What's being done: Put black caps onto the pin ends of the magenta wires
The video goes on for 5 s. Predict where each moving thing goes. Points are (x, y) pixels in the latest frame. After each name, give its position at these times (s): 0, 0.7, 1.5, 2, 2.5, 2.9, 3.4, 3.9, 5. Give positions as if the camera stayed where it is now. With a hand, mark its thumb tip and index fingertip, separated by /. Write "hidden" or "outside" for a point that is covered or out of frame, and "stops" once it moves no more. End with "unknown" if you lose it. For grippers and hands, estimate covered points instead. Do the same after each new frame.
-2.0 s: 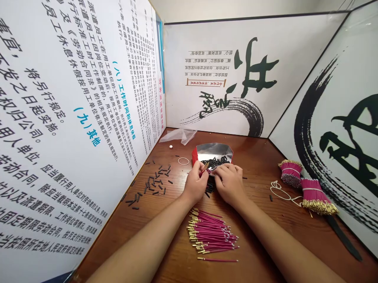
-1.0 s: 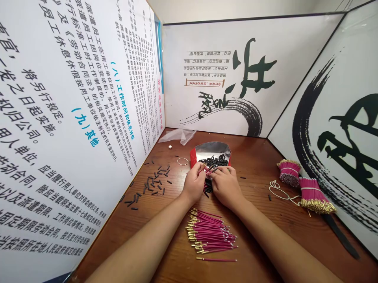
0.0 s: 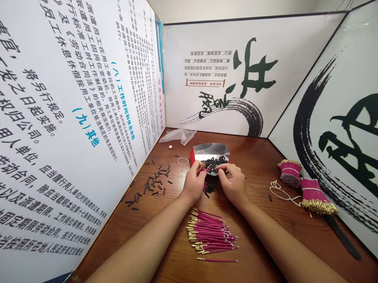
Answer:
right hand: (220, 169)/(216, 170) (208, 177)/(206, 173) (210, 176)/(210, 171) (219, 168)/(215, 163) (218, 169)/(217, 170) (221, 170)/(218, 166) stops

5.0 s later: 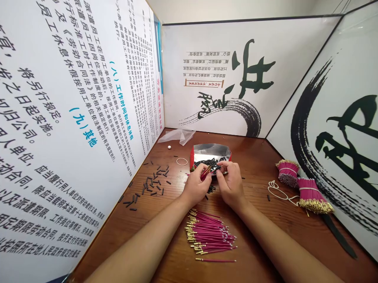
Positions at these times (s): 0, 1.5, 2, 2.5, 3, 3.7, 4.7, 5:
left hand: (211, 173)/(209, 176) (211, 173)/(210, 177) (211, 173)/(209, 177) (210, 173)/(209, 178) (211, 174)/(208, 178) (210, 171)/(208, 176) (202, 171)/(202, 170) (200, 170)/(197, 171)
right hand: (220, 171)/(217, 166) (225, 166)/(223, 168) (221, 170)/(217, 169) (219, 170)/(215, 169) (218, 170)/(212, 166) (214, 170)/(213, 167) (218, 172)/(212, 168) (211, 175)/(209, 177)

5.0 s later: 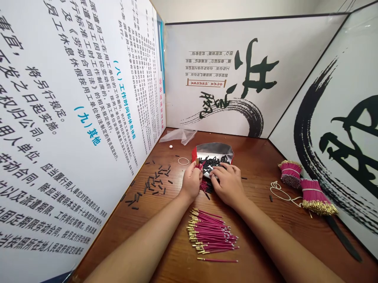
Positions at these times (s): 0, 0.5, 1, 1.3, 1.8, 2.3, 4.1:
right hand: (213, 175)/(210, 177) (211, 176)/(208, 174) (213, 176)/(209, 174) (212, 178)/(203, 172) (203, 184)/(200, 176) (203, 182)/(203, 175) (215, 175)/(209, 169)

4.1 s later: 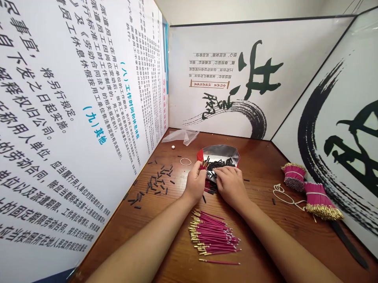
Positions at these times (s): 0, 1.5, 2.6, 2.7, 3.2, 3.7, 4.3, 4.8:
left hand: (206, 171)/(205, 173) (213, 174)/(211, 175) (212, 172)/(211, 175) (212, 172)/(211, 175) (208, 171)/(208, 173) (209, 171)/(208, 173) (209, 173)/(208, 173) (207, 170)/(206, 176)
right hand: (218, 176)/(211, 170) (221, 166)/(222, 164) (213, 172)/(215, 169) (215, 171)/(216, 167) (223, 174)/(220, 169) (221, 177)/(218, 176) (220, 172)/(213, 170) (221, 172)/(212, 169)

